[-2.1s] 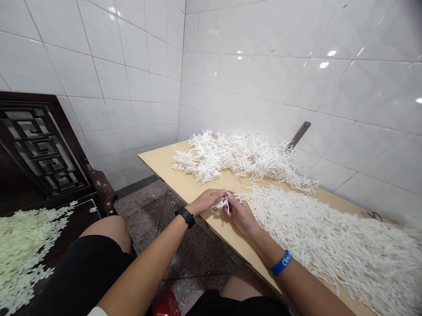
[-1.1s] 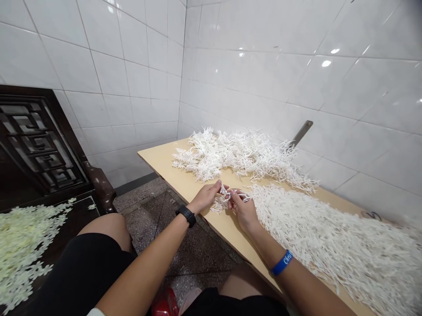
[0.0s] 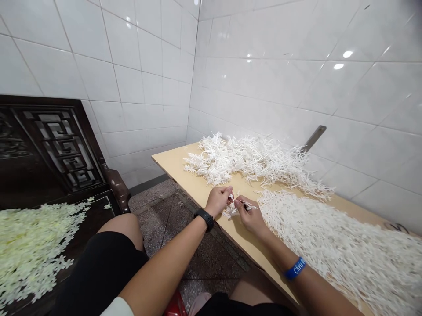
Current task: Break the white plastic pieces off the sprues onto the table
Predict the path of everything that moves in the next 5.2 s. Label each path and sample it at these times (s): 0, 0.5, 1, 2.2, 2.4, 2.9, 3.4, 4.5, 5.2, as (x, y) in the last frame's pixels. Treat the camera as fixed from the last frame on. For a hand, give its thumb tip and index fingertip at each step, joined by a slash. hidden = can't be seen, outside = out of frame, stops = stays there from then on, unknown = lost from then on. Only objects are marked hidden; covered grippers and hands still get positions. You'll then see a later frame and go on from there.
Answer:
white plastic sprue: (240, 203) (254, 208) (254, 200) (254, 199) (250, 205) hidden hidden hidden hidden
large pile of loose white plastic pieces: (338, 249) (338, 249) (338, 249) (338, 249) (338, 249) (338, 249) (338, 249) (403, 268) outside
left hand: (234, 186)/(232, 197) (227, 181)/(228, 192) (231, 192)/(233, 187) (228, 194)/(231, 194) (225, 191)/(229, 192) (217, 189)/(222, 186) (213, 182)/(217, 182) (218, 186)/(219, 183) (219, 185)/(220, 183)
right hand: (235, 201)/(238, 211) (243, 205)/(241, 214) (247, 197)/(243, 196) (247, 196)/(246, 197) (245, 203)/(240, 198) (263, 175)/(262, 158) (248, 198)/(247, 189) (270, 207)/(280, 200) (296, 188)/(293, 190)

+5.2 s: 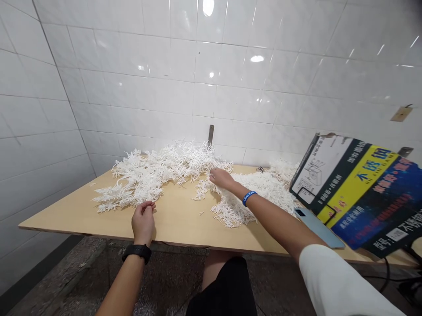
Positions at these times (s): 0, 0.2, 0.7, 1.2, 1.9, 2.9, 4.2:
right hand: (210, 176)/(211, 177) (217, 167)/(215, 168) (242, 168)/(243, 164) (247, 181)/(248, 176) (238, 166)/(238, 161) (244, 183)/(245, 179) (237, 166)/(240, 161)

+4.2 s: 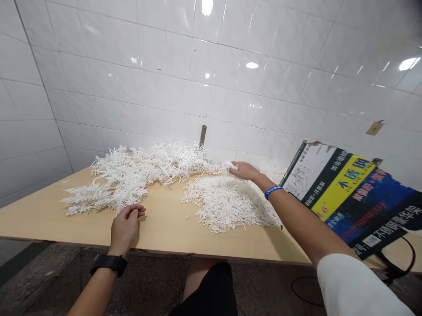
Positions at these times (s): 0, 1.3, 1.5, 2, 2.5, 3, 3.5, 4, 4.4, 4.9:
right hand: (228, 169)/(231, 163) (223, 195)/(222, 181) (223, 197)/(221, 189) (227, 168)/(228, 167) (226, 193)/(226, 188) (228, 182)/(226, 171) (222, 200)/(221, 186) (224, 199)/(219, 189) (230, 192)/(219, 184) (240, 171)/(229, 166)

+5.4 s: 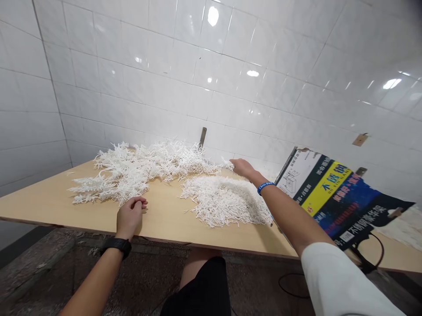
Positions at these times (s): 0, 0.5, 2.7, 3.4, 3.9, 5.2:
right hand: (236, 169)/(231, 167) (233, 172)/(231, 172) (235, 184)/(241, 180) (234, 180)/(237, 179) (222, 195)/(226, 183) (214, 196)/(215, 180)

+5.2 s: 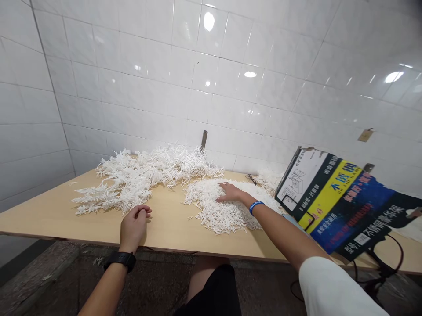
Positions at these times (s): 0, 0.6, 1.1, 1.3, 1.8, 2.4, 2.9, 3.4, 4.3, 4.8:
right hand: (218, 200)/(218, 183) (221, 182)/(225, 179) (202, 199)/(203, 182) (204, 196)/(202, 187) (216, 178)/(221, 178) (223, 192)/(222, 185) (232, 191)/(234, 179) (232, 188)/(233, 181) unknown

